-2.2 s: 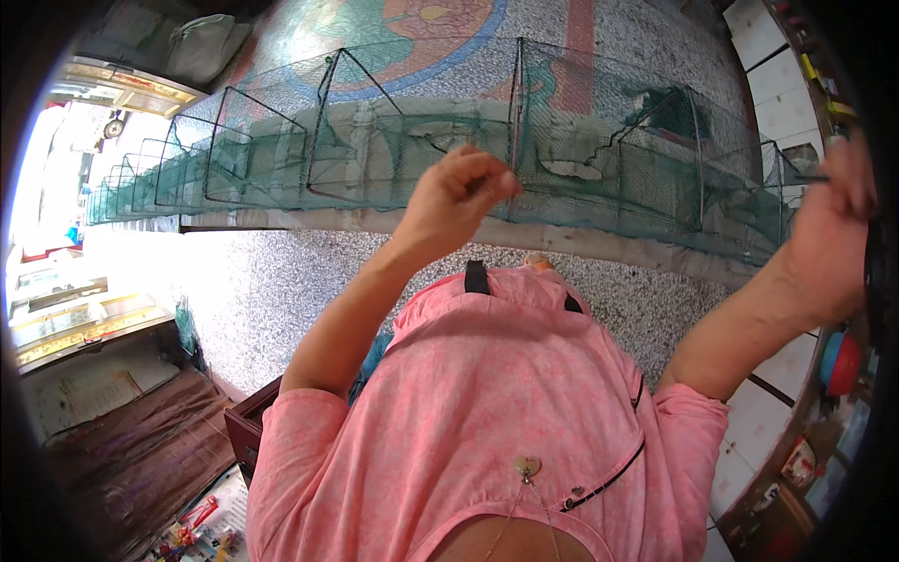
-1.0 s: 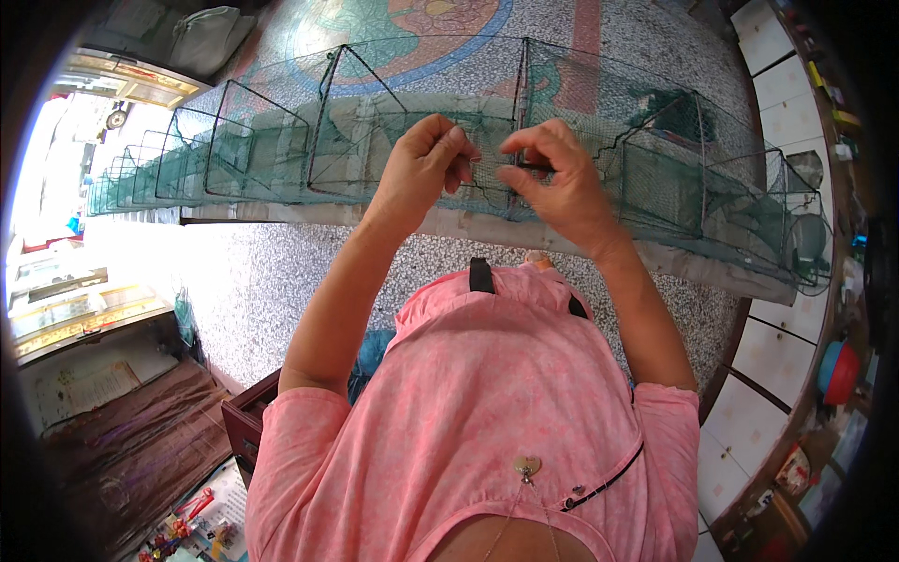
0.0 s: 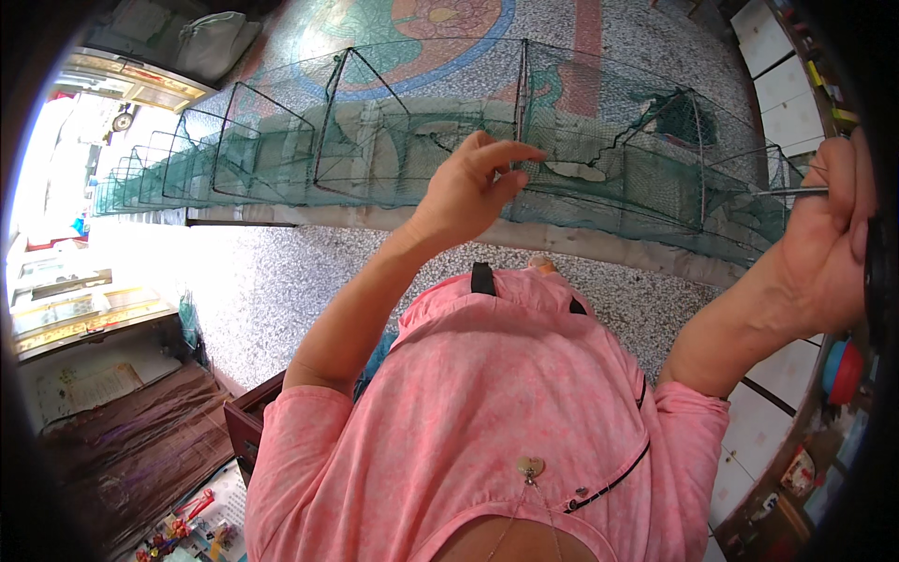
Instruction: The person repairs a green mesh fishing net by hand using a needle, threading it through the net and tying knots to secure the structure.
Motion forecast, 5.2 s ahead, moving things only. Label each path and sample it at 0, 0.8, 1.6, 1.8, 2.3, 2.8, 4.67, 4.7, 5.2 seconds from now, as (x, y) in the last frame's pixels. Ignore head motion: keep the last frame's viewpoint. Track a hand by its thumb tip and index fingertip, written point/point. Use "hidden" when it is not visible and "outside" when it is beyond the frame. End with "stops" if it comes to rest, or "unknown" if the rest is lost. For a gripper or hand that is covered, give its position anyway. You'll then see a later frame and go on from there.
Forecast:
black smartphone: hidden hidden hidden hidden hidden (260, 487) (265, 466) stops
long metal netting needle: (801, 191) (570, 152) (624, 100) (656, 68) (654, 90) hidden hidden hidden hidden
left hand: (520, 173)/(525, 160) (485, 123)/(488, 137) (483, 130)/(483, 139) (498, 152)/(493, 147) (486, 166)/(476, 151) (373, 331)/(371, 325) (300, 447)/(292, 466) stops

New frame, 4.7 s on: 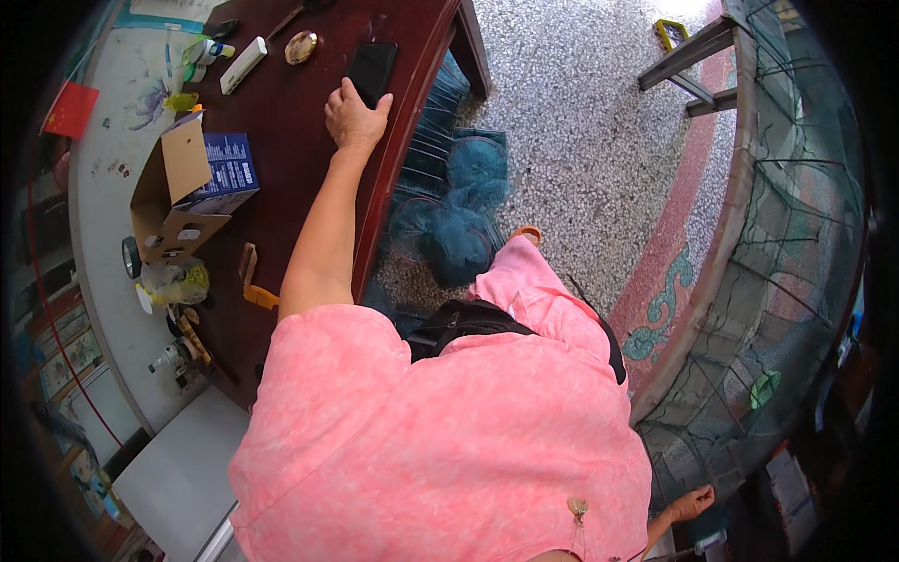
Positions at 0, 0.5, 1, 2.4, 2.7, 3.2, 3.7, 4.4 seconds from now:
left hand: (389, 97)/(344, 78) (382, 92)/(342, 77) (380, 92)/(342, 77) (383, 96)/(330, 96) (382, 96)/(331, 95) (382, 96)/(330, 96) (382, 92)/(331, 78) (380, 89)/(330, 79)

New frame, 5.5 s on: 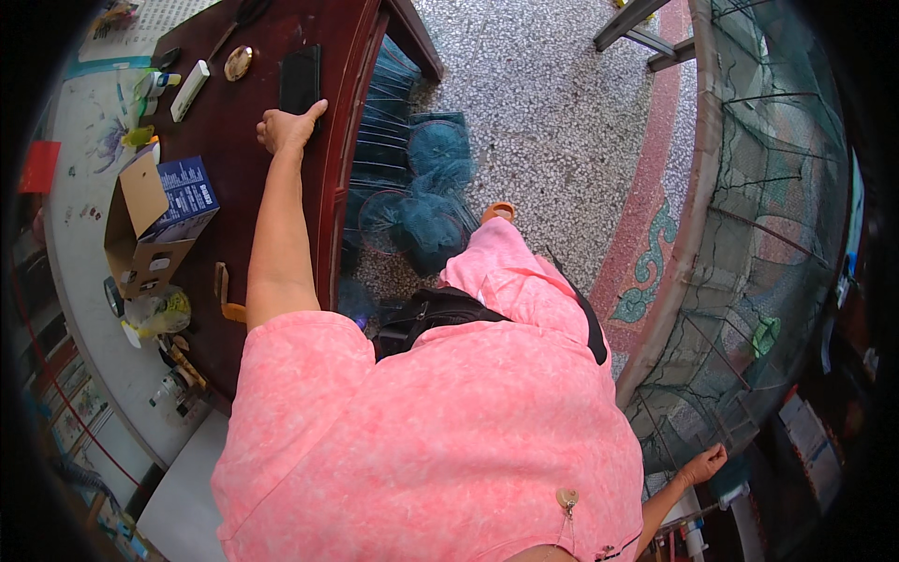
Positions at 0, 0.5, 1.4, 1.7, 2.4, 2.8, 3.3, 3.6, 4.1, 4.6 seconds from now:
black smartphone: (299, 79) (298, 82) (306, 98) (306, 114) (291, 112) stops
left hand: (324, 106)/(272, 115) (323, 105)/(267, 127) (303, 139)/(273, 107) (270, 134)/(271, 90) (314, 115)/(260, 108) (310, 113)/(265, 122) stops

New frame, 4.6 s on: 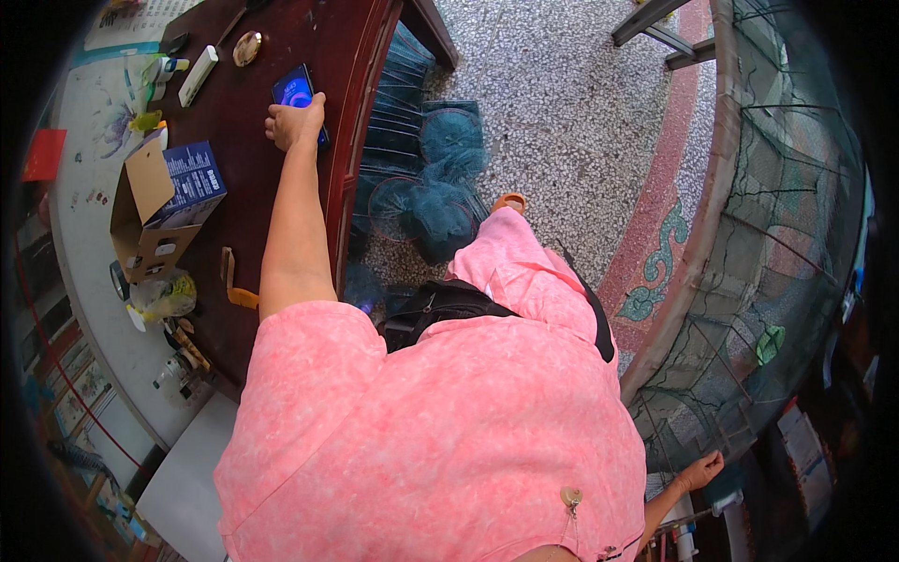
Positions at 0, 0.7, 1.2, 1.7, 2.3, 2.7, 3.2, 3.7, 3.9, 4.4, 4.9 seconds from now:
black smartphone: (296, 96) (296, 95) (290, 91) (304, 117) (304, 117) (304, 117) (304, 117) hidden hidden hidden hidden
long metal netting needle: hidden hidden hidden hidden (685, 541) outside (685, 480) (682, 472) (693, 464) (704, 529) (689, 490)
left hand: (322, 96)/(273, 111) (319, 96)/(274, 112) (311, 89)/(267, 111) (399, 68)/(359, 48) (708, 453)/(729, 446) (684, 483)/(688, 481) (720, 464)/(717, 459) (711, 449)/(710, 445) (721, 447)/(718, 443) (698, 464)/(704, 461) (731, 459)/(724, 454)
right hand: (717, 451)/(718, 453) (716, 451)/(719, 451) (715, 451)/(717, 451) (710, 456)/(713, 454) (700, 559)/(710, 551) outside (685, 478)/(688, 478) (686, 459)/(691, 460) (697, 456)/(702, 458) (705, 549)/(706, 539) (692, 484)/(696, 483)

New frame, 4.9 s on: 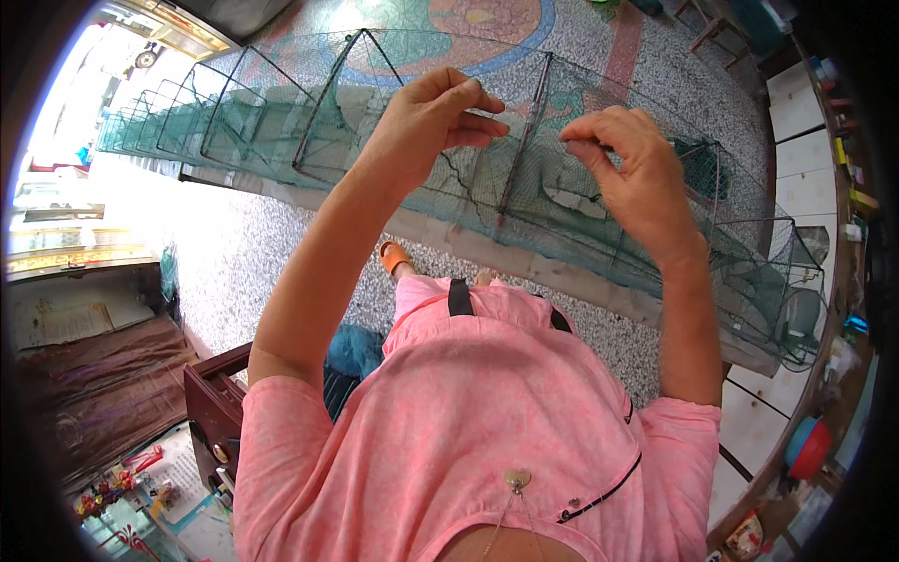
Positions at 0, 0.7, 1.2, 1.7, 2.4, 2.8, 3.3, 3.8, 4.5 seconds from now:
long metal netting needle: (601, 146) (579, 161) hidden hidden (609, 158) (584, 153) (693, 136) (826, 139) (597, 148)
left hand: (478, 80)/(485, 98) (492, 106)/(491, 125) (486, 102)/(487, 112) (506, 120)/(508, 127) (498, 93)/(500, 111) (489, 105)/(486, 119) (495, 107)/(493, 117) (528, 140)/(528, 131) (491, 94)/(492, 112)
right hand: (578, 147)/(576, 135) (544, 157)/(544, 142) (499, 106)/(516, 95) (686, 93)/(678, 74) (588, 150)/(587, 141) (554, 146)/(556, 140) (529, 81)/(543, 71) unknown

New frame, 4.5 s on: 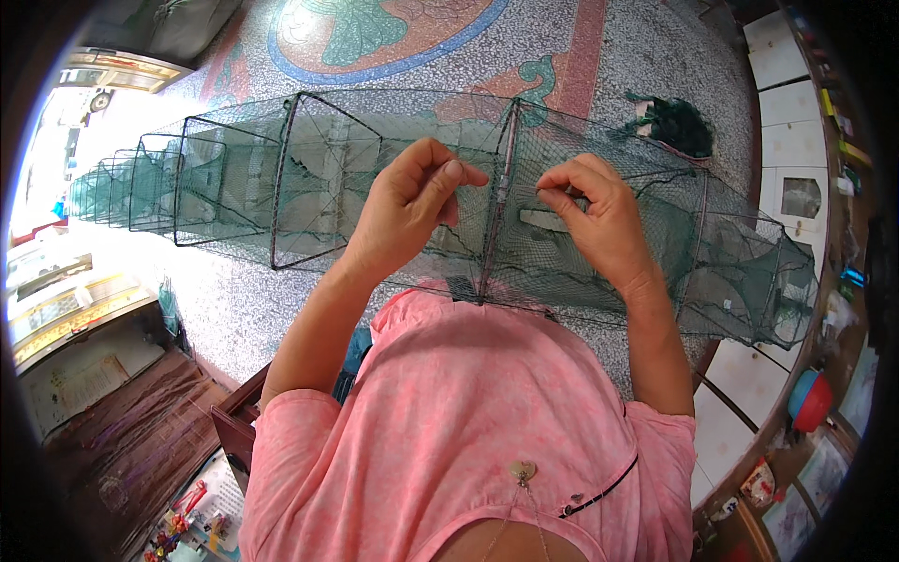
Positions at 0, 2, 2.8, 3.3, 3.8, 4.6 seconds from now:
long metal netting needle: (576, 198) (574, 188) (592, 142) (614, 76) (765, 107) (575, 174)
left hand: (456, 162)/(461, 178) (462, 148)/(466, 165) (449, 144)/(453, 163) (489, 175)/(487, 174) (502, 172)/(501, 165) (473, 144)/(474, 155)
right hand: (549, 196)/(554, 188) (546, 187)/(547, 177) (479, 167)/(491, 153) (706, 28)/(668, 17) (781, 108)/(766, 73) (541, 175)/(547, 167)

